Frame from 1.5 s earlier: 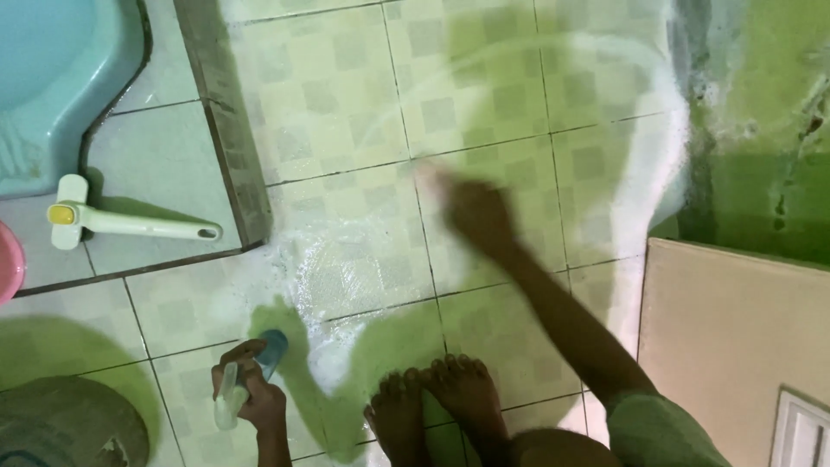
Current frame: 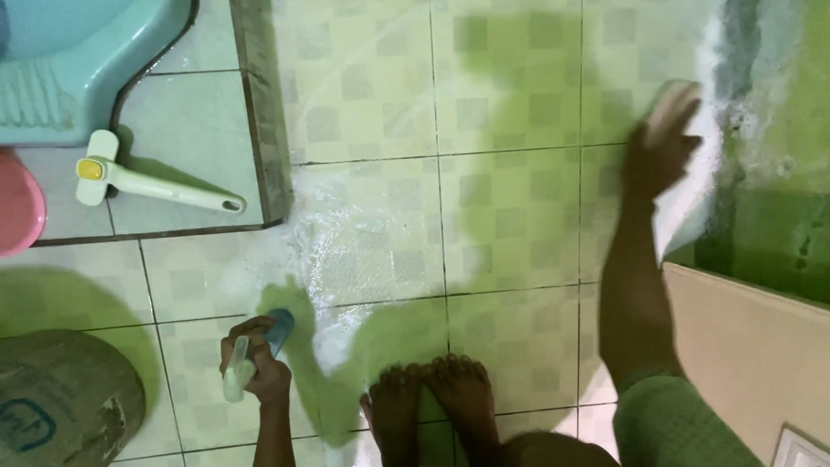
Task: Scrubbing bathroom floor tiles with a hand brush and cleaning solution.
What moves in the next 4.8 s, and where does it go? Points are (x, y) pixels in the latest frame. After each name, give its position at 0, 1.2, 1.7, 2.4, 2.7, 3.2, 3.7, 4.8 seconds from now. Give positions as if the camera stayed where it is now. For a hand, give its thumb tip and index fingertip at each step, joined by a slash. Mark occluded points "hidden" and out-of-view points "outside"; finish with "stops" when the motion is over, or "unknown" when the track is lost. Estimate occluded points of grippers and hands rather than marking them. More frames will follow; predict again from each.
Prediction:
pink and cream scrub brush: (669, 114) (485, 190) (576, 283) (629, 396) (605, 291) (545, 301) (483, 319) (618, 285)
blue spray bottle with white trigger: (259, 349) (255, 348) (263, 350) (256, 351) (259, 356) (265, 353) (266, 352) (362, 376)
left hand: (257, 336)/(259, 341) (254, 335)/(257, 341) (261, 336)/(266, 340) (248, 339)/(246, 344) (250, 342)/(249, 344) (250, 337)/(252, 341) (256, 337)/(255, 344) (384, 363)/(380, 336)
right hand: (644, 112)/(697, 102) (479, 216)/(492, 191) (562, 302)/(571, 281) (570, 384)/(598, 374) (582, 302)/(620, 280) (540, 317)/(544, 305) (493, 329)/(485, 300) (586, 296)/(623, 275)

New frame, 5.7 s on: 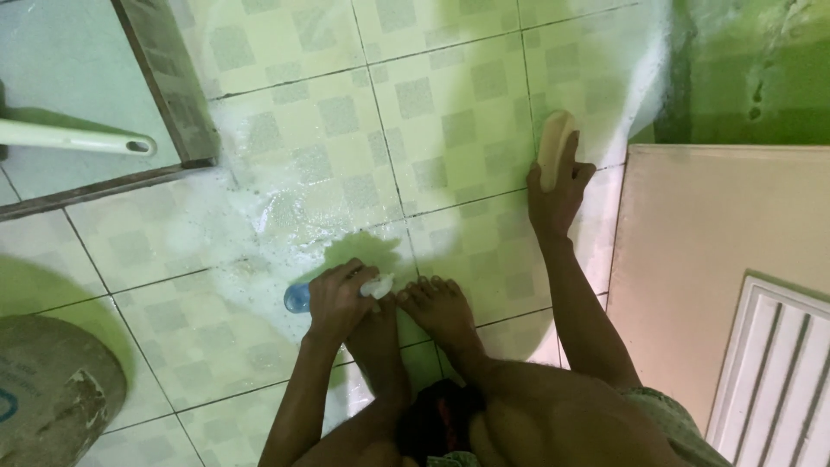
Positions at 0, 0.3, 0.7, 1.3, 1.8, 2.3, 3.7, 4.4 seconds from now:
pink and cream scrub brush: (554, 148) (538, 155) (369, 243) (407, 237) (529, 187) (313, 229) (583, 180) (465, 168)
blue spray bottle with white trigger: (331, 293) (328, 291) (292, 291) (197, 322) (187, 330) (189, 325) stops
left hand: (377, 282)/(376, 273) (369, 283)/(369, 266) (317, 263)/(311, 256) (170, 298)/(178, 302) (162, 315)/(146, 305) (176, 307)/(165, 294) (179, 305)/(175, 293) (180, 305)/(178, 294)
right hand: (537, 167)/(576, 134) (515, 180)/(550, 145) (389, 261)/(389, 244) (417, 242)/(410, 250) (510, 204)/(536, 174) (333, 240)/(311, 213) (545, 190)/(590, 163) (462, 198)/(473, 173)

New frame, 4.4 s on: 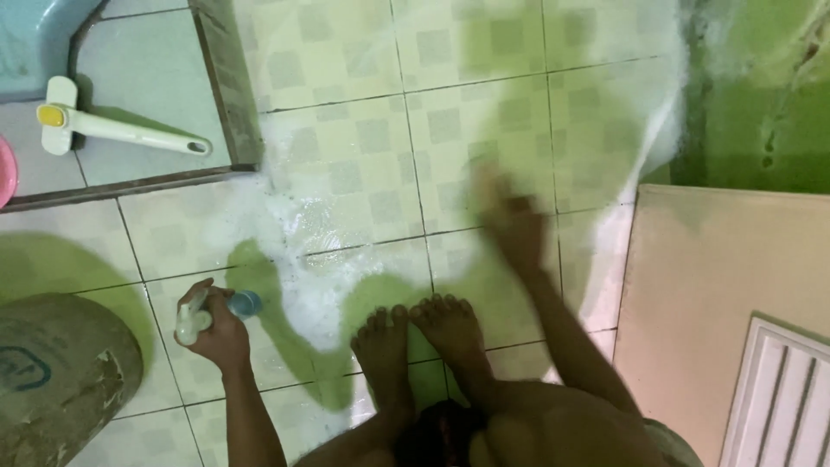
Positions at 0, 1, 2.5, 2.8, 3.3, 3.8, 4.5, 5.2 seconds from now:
pink and cream scrub brush: (489, 189) (552, 153) (288, 272) (533, 88) (312, 123) (617, 51) (311, 67) (594, 136)
left hand: (214, 292)/(213, 281) (205, 302)/(210, 302) (206, 301)/(217, 304) (210, 306)/(209, 309) (207, 309)/(217, 307) (207, 307)/(210, 306) (205, 306)/(210, 308) (200, 297)/(208, 301)
right hand: (484, 217)/(496, 194) (528, 172)/(561, 155) (310, 274)/(276, 265) (516, 111)/(535, 73) (332, 148)/(322, 106) (601, 61)/(641, 31) (330, 91)/(333, 49) (582, 146)/(619, 121)

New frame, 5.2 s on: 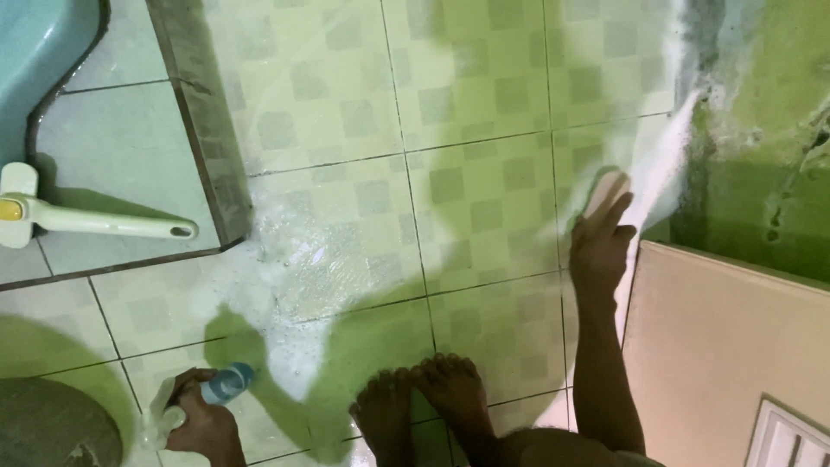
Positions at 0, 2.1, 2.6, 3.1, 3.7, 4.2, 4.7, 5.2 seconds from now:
pink and cream scrub brush: (606, 201) (667, 79) (493, 63) (289, 43) (517, 34) (407, 152) (292, 274) (251, 30)
left hand: (193, 383)/(203, 387) (187, 392)/(196, 399) (189, 392)/(210, 391) (430, 401)/(431, 412) (205, 378)/(224, 385) (205, 389)/(217, 388) (207, 388)/(209, 382) (202, 389)/(211, 385)
right hand: (594, 209)/(632, 188) (683, 103)/(687, 72) outside (315, 71)/(294, 20) (525, 69)/(524, 24) (284, 81)/(240, 40) (332, 259)/(275, 274) (257, 49)/outside

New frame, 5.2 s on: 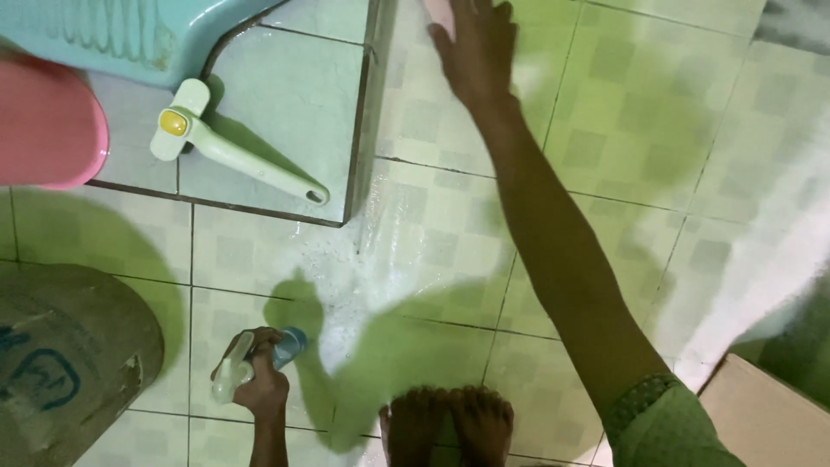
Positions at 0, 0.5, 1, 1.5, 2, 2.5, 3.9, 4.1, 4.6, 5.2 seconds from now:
pink and cream scrub brush: (441, 13) (380, 211) (412, 14) (655, 34) (738, 80) (493, 17) (643, 80) outside (689, 102) (579, 111)
left hand: (265, 344)/(275, 343) (266, 328)/(275, 331) (263, 337)/(273, 334) (253, 335)/(260, 333) (266, 340)/(276, 341) (265, 346)/(273, 343) (261, 358)/(274, 357) (264, 351)/(281, 360) (273, 354)/(279, 355) (261, 358)/(274, 356)
right hand: (437, 33)/outside (370, 240)/(379, 204) (406, 32)/outside (634, 66)/(682, 23) (708, 86)/(776, 63) (493, 47)/outside (629, 105)/(677, 58) (818, 161)/outside (666, 128)/(706, 96) (578, 135)/(609, 95)

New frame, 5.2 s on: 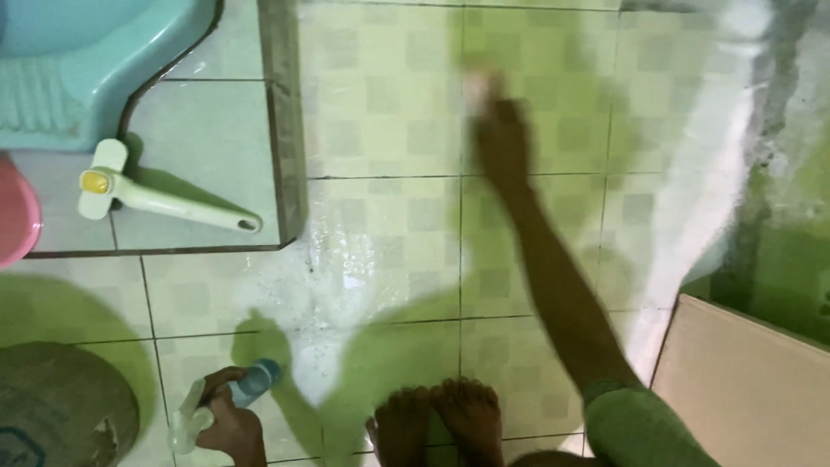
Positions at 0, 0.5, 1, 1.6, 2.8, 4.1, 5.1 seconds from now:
pink and cream scrub brush: (482, 96) (712, 109) (318, 143) (735, 147) (692, 172) (648, 185) (369, 228)
left hand: (229, 388)/(242, 383) (238, 375)/(256, 379) (240, 378)/(252, 378) (242, 376)/(249, 382) (245, 372)/(255, 374) stops
right hand: (490, 118)/(503, 76) (697, 120)/(741, 97) (320, 177)/(320, 124) (712, 161)/(765, 139) (687, 195)/(717, 164) (641, 207)/(647, 159) (395, 246)/(374, 201)

